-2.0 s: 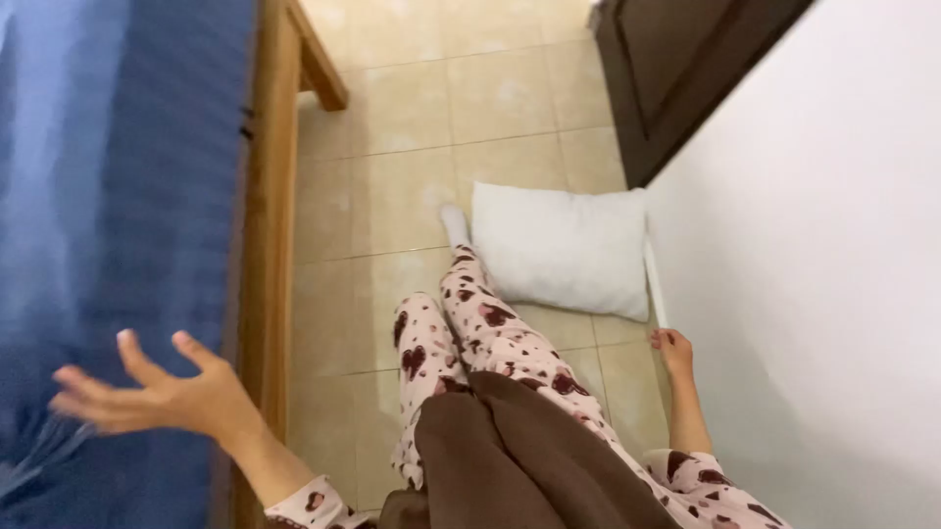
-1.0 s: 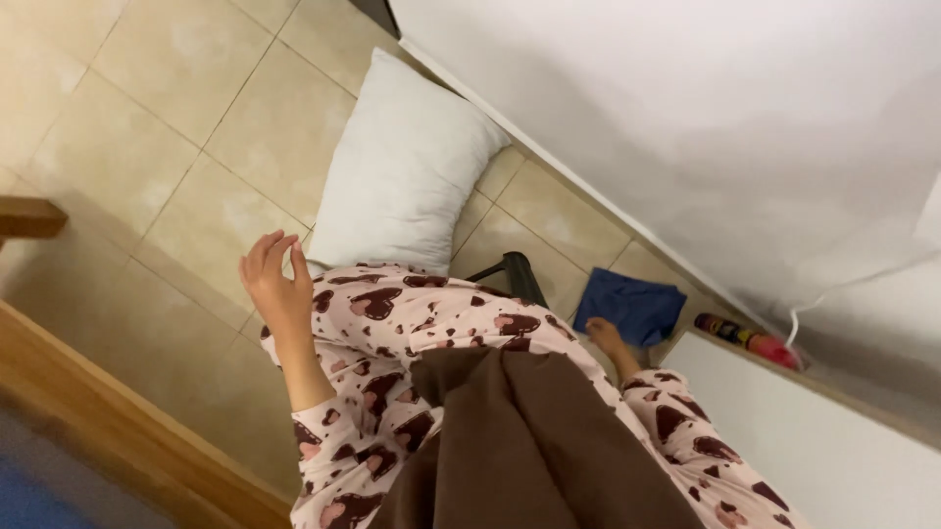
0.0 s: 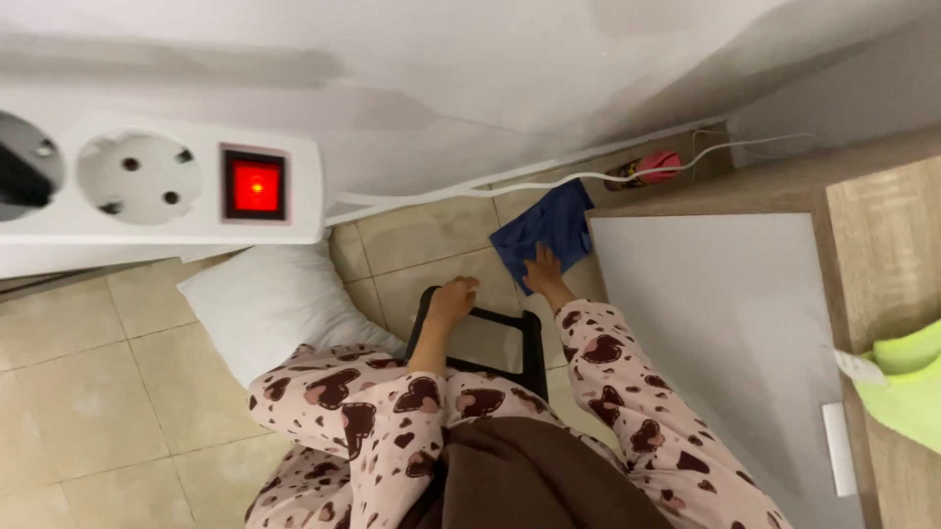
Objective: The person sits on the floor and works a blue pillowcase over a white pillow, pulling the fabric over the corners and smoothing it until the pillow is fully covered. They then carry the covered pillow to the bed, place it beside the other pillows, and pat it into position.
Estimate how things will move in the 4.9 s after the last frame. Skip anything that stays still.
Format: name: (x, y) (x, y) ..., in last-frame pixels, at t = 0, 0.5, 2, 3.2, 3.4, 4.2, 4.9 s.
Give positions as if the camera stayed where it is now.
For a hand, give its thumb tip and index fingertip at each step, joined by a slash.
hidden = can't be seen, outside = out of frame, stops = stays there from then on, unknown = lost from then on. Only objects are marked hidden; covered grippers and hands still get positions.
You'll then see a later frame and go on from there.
blue pillowcase: (544, 235) (545, 227) (455, 330) outside outside (230, 528) outside
left hand: (473, 293)/(478, 282) (462, 275)/(466, 269) (372, 268)/(391, 258) outside outside outside outside
right hand: (523, 279)/(524, 259) (517, 263)/(517, 255) (506, 373)/(502, 359) outside outside outside (42, 453)/(12, 474)

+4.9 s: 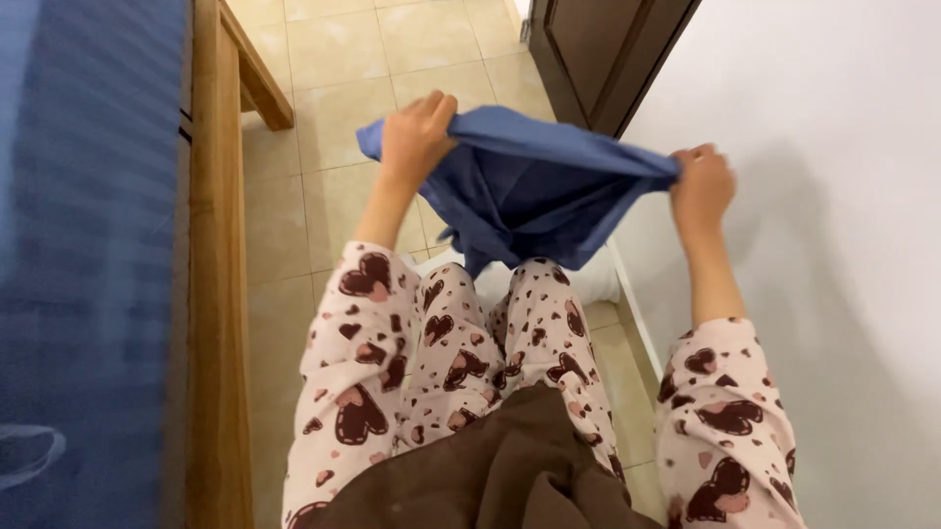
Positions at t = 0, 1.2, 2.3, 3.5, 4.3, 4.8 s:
blue pillowcase: (522, 184) (480, 322) (461, 331) (538, 188) (473, 315) (486, 316)
left hand: (456, 130)/(449, 113) (469, 372)/(491, 360) (329, 296)/(331, 286) (544, 350)/(552, 317) (486, 369)/(489, 360) (453, 327)/(445, 322)
right hand: (682, 178)/(674, 160) (505, 338)/(492, 300) (514, 322)/(497, 303) unknown

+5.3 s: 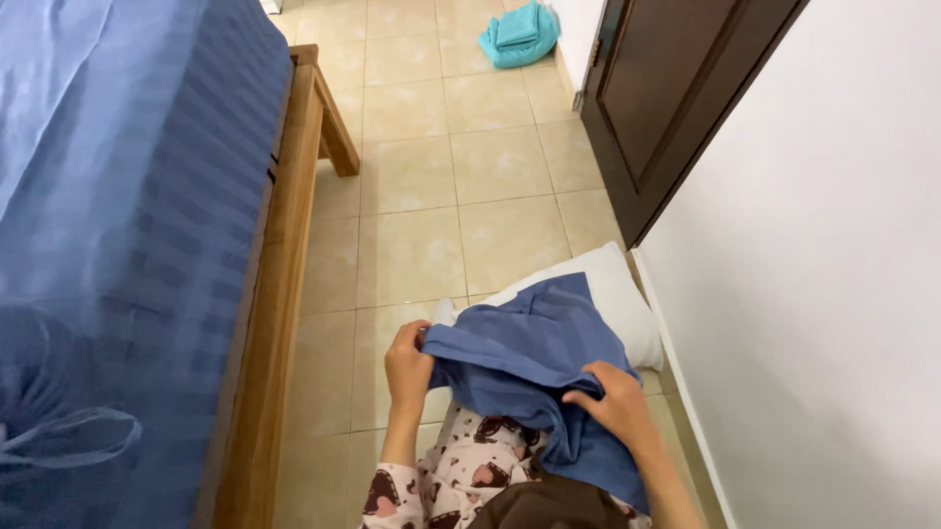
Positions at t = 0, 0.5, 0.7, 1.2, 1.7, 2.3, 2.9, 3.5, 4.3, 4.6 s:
blue pillowcase: (537, 357) (531, 362) (532, 366) (546, 374) (542, 381) (550, 376) (531, 333) (543, 302) (530, 302) (523, 328)
white pillow: (606, 291) (606, 291) (606, 291) (606, 291) (606, 291) (606, 291) (606, 291) (606, 291) (574, 273) (599, 274)
left hand: (431, 339)/(431, 323) (402, 338)/(399, 322) (401, 350)/(401, 330) (413, 345)/(407, 323) (425, 384)/(433, 366) (501, 354)/(503, 340) (514, 307)/(517, 298) (522, 287)/(519, 285) (525, 282)/(521, 279) (524, 298)/(520, 296)
right hand: (573, 388)/(585, 371) (638, 387)/(631, 367) (665, 376)/(661, 360) (672, 346)/(665, 332) (656, 383)/(646, 362) (674, 392)/(662, 373) (580, 350)/(584, 311) (619, 288)/(629, 290) (622, 288)/(622, 288) (609, 270)/(611, 272)

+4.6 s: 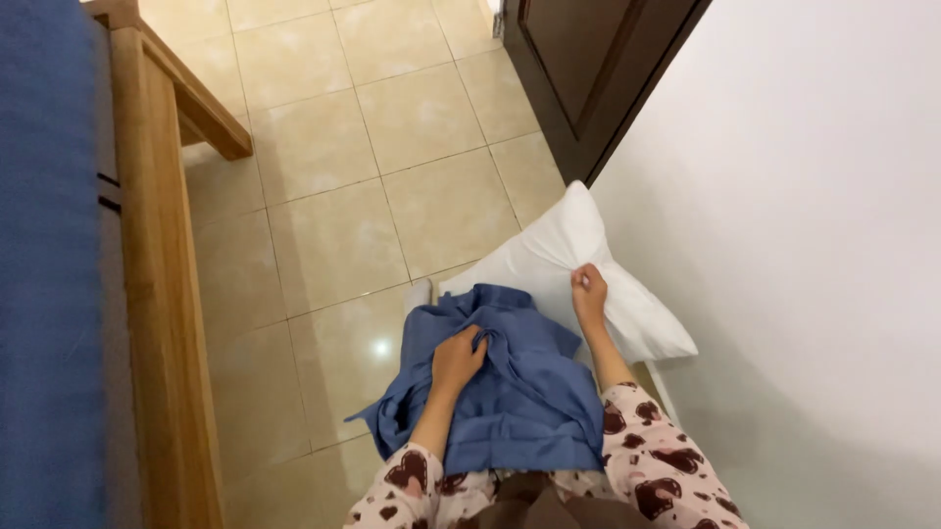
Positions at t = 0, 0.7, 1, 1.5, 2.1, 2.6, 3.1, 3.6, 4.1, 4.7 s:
blue pillowcase: (493, 385) (466, 443) (390, 434) (362, 516) (455, 425) stops
white pillow: (566, 282) (742, 395) (535, 426) (486, 361) (479, 380) (467, 475) (459, 456) (485, 442) (481, 424) (487, 464)
left hand: (487, 338)/(481, 334) (468, 334)/(469, 325) (468, 346)/(467, 331) (440, 380)/(410, 351) (438, 405)/(396, 390) (389, 519)/(393, 503) outside/(420, 511) (420, 469)/(420, 428) (442, 503)/(418, 452) (427, 508)/(414, 483)
right hand: (577, 276)/(579, 279) outside (660, 258)/(663, 281) (399, 308)/(429, 286) (524, 394)/(481, 371) (533, 516)/(493, 478) (408, 399)/(376, 376) (426, 346)/(421, 333) (424, 318)/(443, 301) (437, 438)/(448, 357)

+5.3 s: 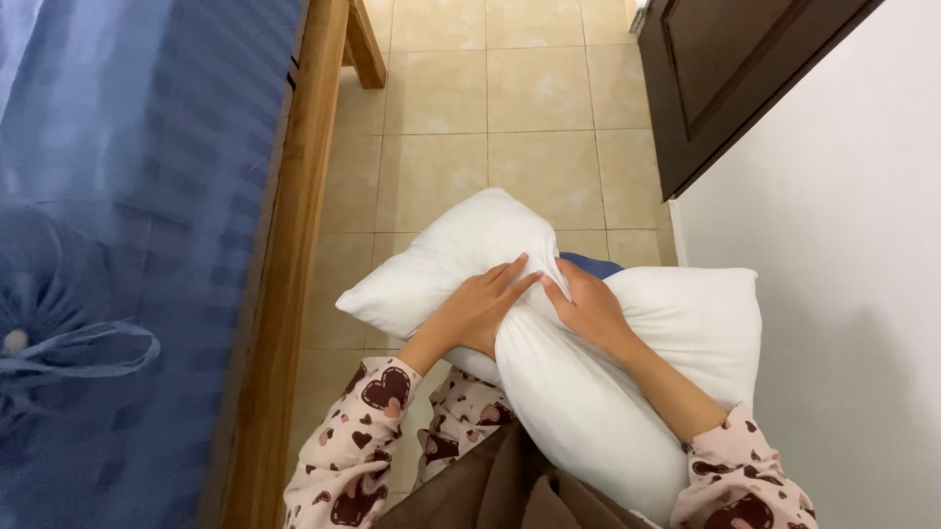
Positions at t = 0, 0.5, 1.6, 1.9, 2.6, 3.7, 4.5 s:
blue pillowcase: (588, 266) (588, 266) (588, 266) (588, 266) (588, 266) (588, 266) (528, 324)
white pillow: (573, 353) (592, 355) (615, 371) (601, 367) (572, 366) (590, 361) (659, 318)
left hand: (523, 353)/(541, 270) (532, 351)/(542, 295) (571, 394)/(574, 352) (546, 413)/(560, 359) (456, 479)/(469, 393) (443, 286)/(437, 287) (500, 322)/(497, 296)
right hand: (537, 295)/(553, 264) (539, 370)/(557, 295) (528, 240)/(544, 225) (476, 291)/(509, 225) (471, 297)/(443, 257) (446, 378)/(447, 273) (671, 306)/(699, 258)

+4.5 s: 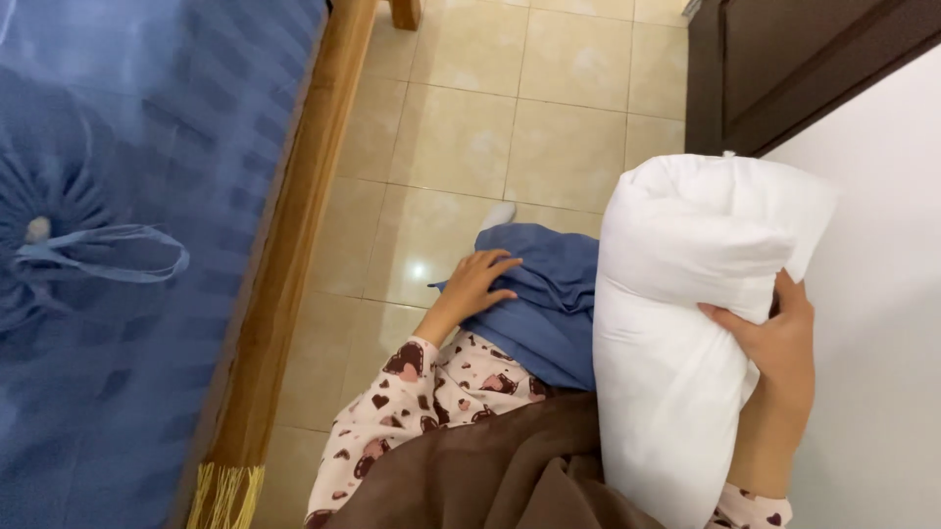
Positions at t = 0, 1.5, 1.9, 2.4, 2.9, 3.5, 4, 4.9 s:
blue pillowcase: (541, 301) (552, 258) (566, 173) (478, 227) (541, 222) (525, 188) (478, 222) (499, 208)
white pillow: (684, 316) (802, 346) (591, 364) (597, 328) (612, 367) (586, 359) (600, 362) (579, 350)
left hand: (513, 296)/(514, 268) (472, 119)/(503, 123) (544, 136)/(551, 162) (480, 173)/(492, 176) (536, 328)/(554, 290) (529, 205)/(526, 200) (565, 245)/(562, 228) (456, 265)/(445, 259)
right hand: (699, 306)/(737, 262) (897, 329)/(908, 320) (605, 307)/(603, 270) (566, 226)/(585, 202) (533, 228)/(548, 195) (565, 225)/(566, 205) (537, 195)/(543, 171) (590, 205)/(579, 192)

